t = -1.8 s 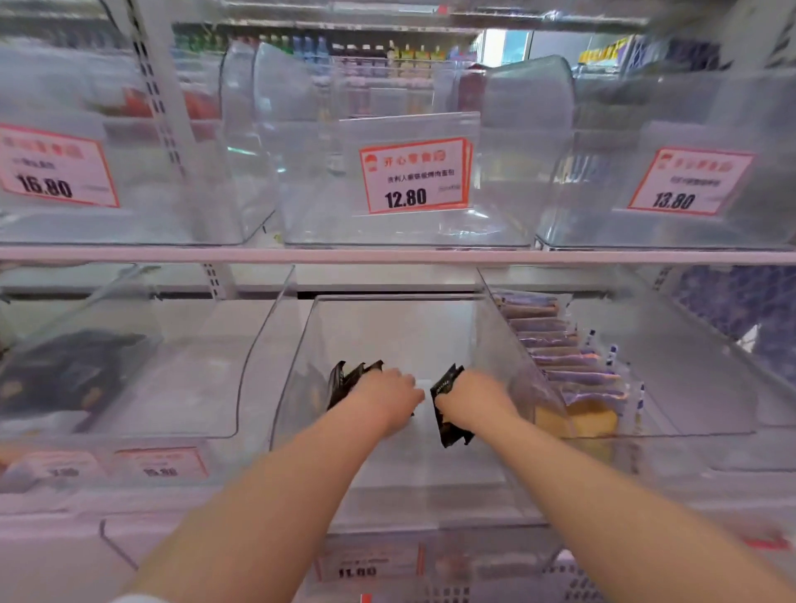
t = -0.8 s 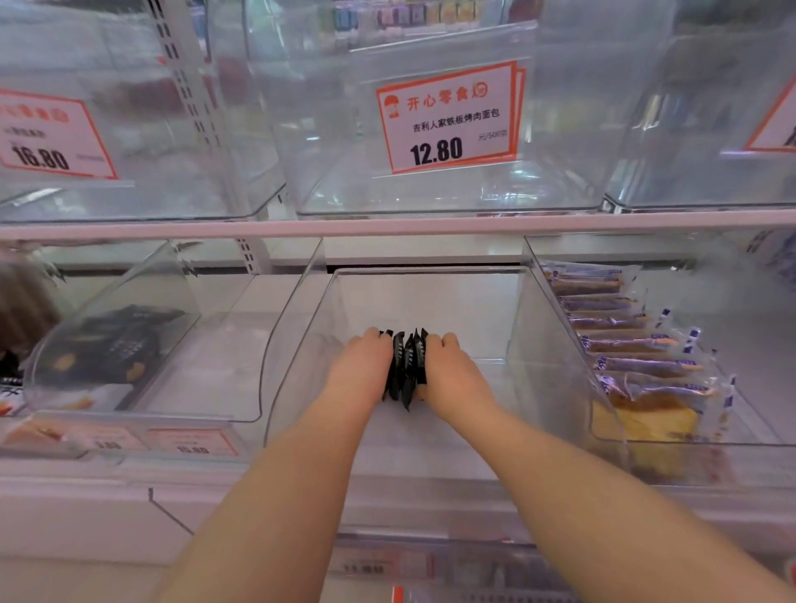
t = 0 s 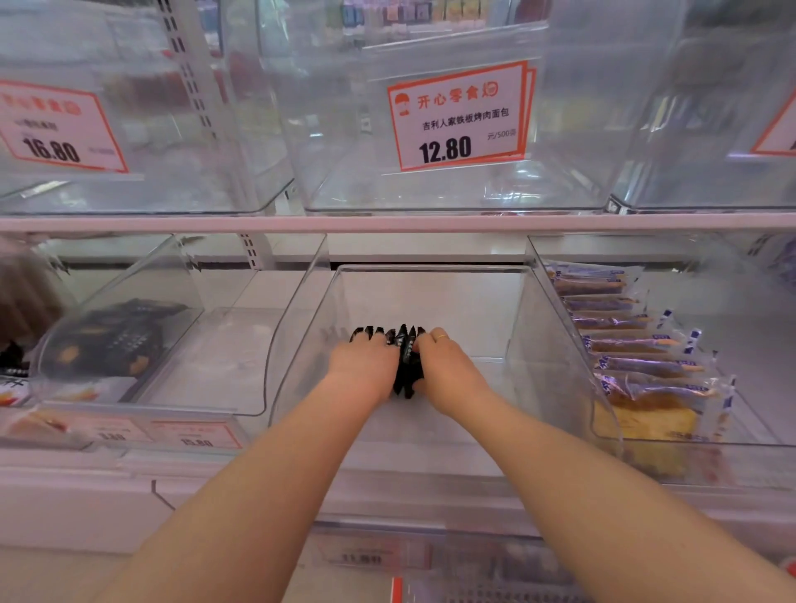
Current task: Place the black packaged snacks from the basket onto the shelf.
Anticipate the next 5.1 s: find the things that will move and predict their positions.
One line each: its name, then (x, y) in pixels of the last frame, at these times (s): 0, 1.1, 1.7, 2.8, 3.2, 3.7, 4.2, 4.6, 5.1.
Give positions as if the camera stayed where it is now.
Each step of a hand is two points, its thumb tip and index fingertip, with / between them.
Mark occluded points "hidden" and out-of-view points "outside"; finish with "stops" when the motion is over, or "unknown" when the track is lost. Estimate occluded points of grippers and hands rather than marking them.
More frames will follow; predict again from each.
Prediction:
stack of black snack packets: (409, 362) (443, 377) stops
left hand: (385, 373)/(387, 345) outside outside outside outside outside outside outside outside
right hand: (420, 376)/(419, 344) outside outside outside outside outside outside outside outside

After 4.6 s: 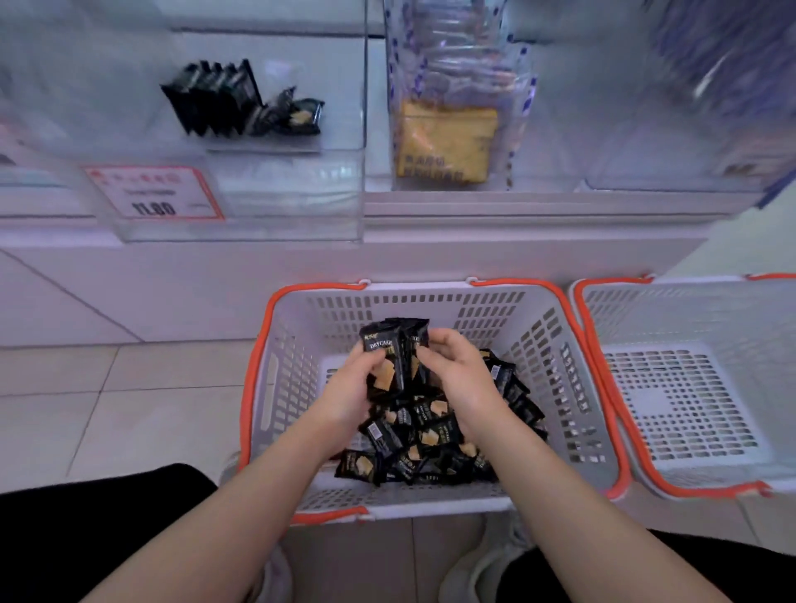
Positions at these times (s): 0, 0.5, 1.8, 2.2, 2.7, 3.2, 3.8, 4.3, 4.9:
stack of black snack packets: (394, 357) (369, 237) (305, 120) (290, 116) (288, 112) (278, 103) (288, 101) stops
left hand: (384, 350)/(401, 338) (353, 222)/(390, 206) (235, 96)/(251, 80) (225, 97)/(238, 76) (221, 93)/(232, 75) (204, 103)/(222, 87) (329, 208)/(342, 196) (396, 412)/(392, 411) (377, 435)/(380, 410)
right hand: (415, 346)/(412, 336) (341, 232)/(337, 179) (289, 99)/(309, 87) (282, 135)/(294, 101) (304, 112)/(295, 87) (302, 95)/(287, 68) (356, 219)/(356, 221) (467, 414)/(476, 420) (460, 442)/(465, 429)

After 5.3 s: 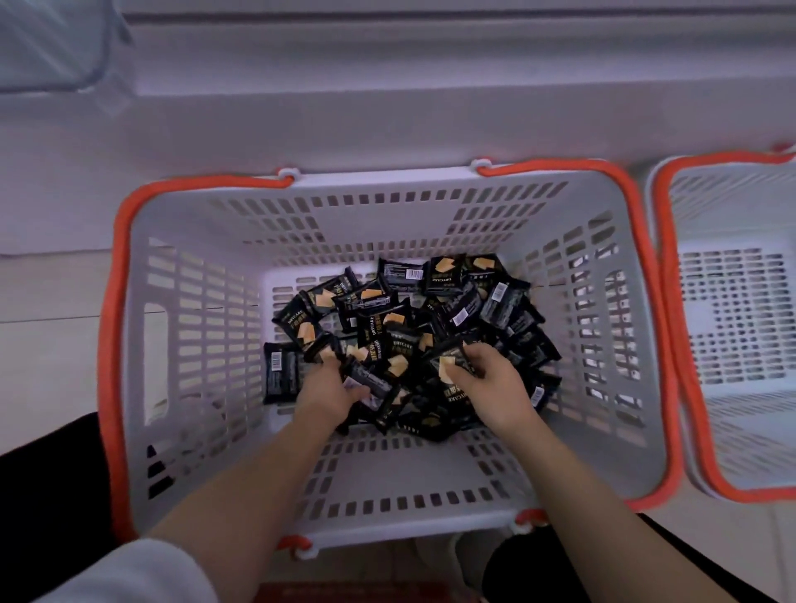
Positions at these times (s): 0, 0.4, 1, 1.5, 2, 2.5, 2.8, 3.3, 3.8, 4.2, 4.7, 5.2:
stack of black snack packets: (368, 385) (380, 367) (282, 381) (289, 405) (300, 390) (284, 376) (290, 377) (222, 373) outside outside hidden hidden
left hand: (364, 385)/(341, 368) (371, 360)/(371, 350) (266, 381)/(270, 373) (230, 372)/(275, 374) (300, 382)/(279, 355) (285, 375)/(273, 353) (284, 376)/(283, 356) (176, 391)/(190, 379) outside unknown
right hand: (442, 361)/(447, 354) (403, 369)/(404, 355) (314, 459)/(294, 424) (295, 416)/(288, 397) (354, 375)/(348, 386) (407, 357)/(387, 315) (398, 372)/(397, 346) (242, 335)/(240, 316) unknown

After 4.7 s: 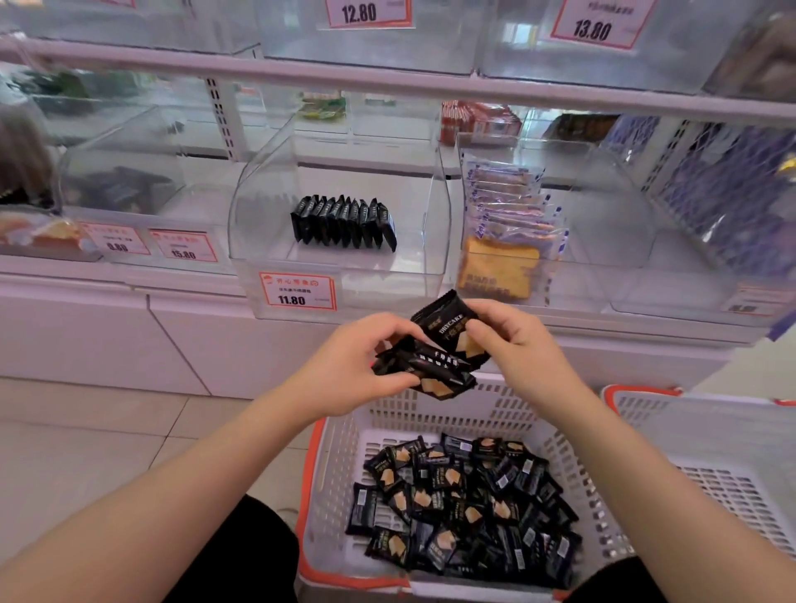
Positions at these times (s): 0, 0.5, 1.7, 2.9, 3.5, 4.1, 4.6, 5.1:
stack of black snack packets: (433, 351) (428, 270) (390, 227) (403, 227) stops
stack of black snack packets: hidden hidden hidden hidden hidden (473, 487) (495, 460) (498, 436)
black snack packet: hidden hidden hidden hidden (405, 537) (405, 553) (425, 440) (421, 426)
left hand: (416, 376)/(432, 337) (419, 276)/(417, 220) (369, 223)/(366, 208) (424, 417)/(421, 411) (391, 527)/(398, 525) (397, 547)/(399, 532) (428, 417)/(443, 442) (427, 404)/(438, 417)
right hand: (465, 321)/(443, 305) (421, 282)/(417, 242) (396, 239)/(399, 216) (452, 420)/(454, 422) (474, 518)/(475, 493) (473, 494)/(468, 487) (494, 473)/(487, 462) (489, 431)/(483, 422)

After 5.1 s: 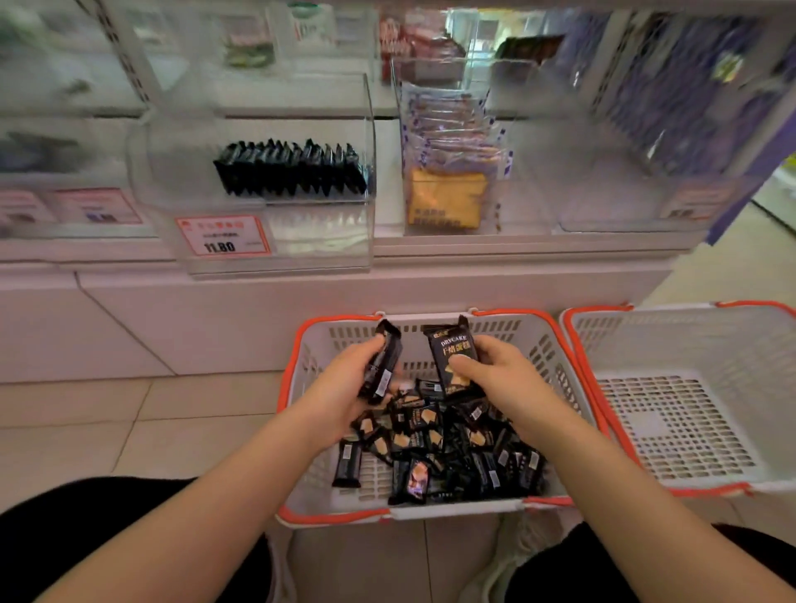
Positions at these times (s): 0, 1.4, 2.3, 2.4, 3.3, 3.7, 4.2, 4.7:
stack of black snack packets: (454, 358) (288, 130) (219, 191) (213, 190) (219, 188) stops
left hand: (384, 340)/(397, 351) (297, 116)/(275, 56) (164, 166)/(132, 116) (157, 164)/(124, 108) (341, 331)/(346, 328) (374, 443)/(372, 440) (354, 463)/(340, 450) (362, 440)/(370, 442)
right hand: (447, 356)/(439, 348) (291, 139)/(285, 110) (225, 225)/(241, 216) (225, 213)/(238, 205) (393, 337)/(393, 342) (455, 458)/(453, 449) (448, 465)/(440, 449) (454, 415)/(453, 416)

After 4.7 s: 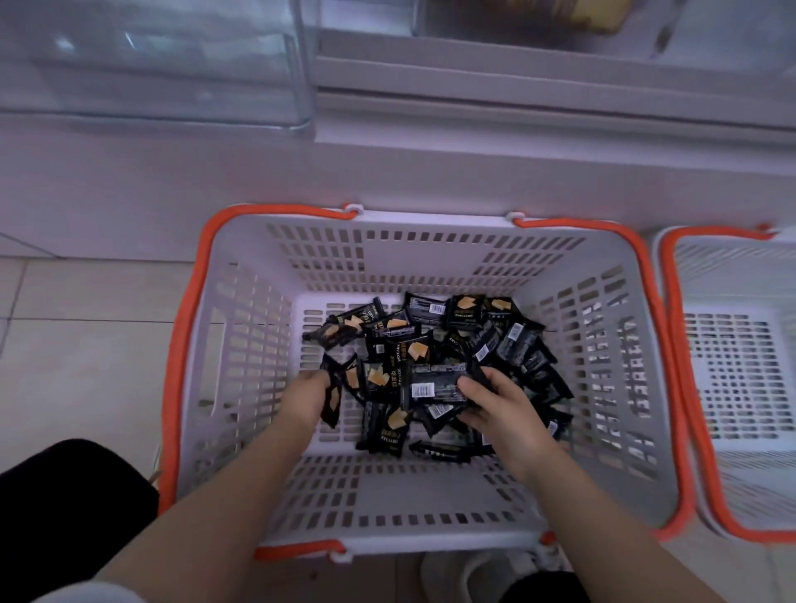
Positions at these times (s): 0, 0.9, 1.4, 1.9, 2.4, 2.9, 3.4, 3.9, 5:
stack of black snack packets: (440, 384) (351, 407) (282, 395) (449, 139) hidden outside outside hidden hidden
left hand: (323, 381)/(333, 386) (337, 383)/(353, 372) (263, 356)/(312, 335) unknown
right hand: (454, 379)/(452, 375) (407, 445)/(373, 411) (316, 442)/(282, 422) unknown

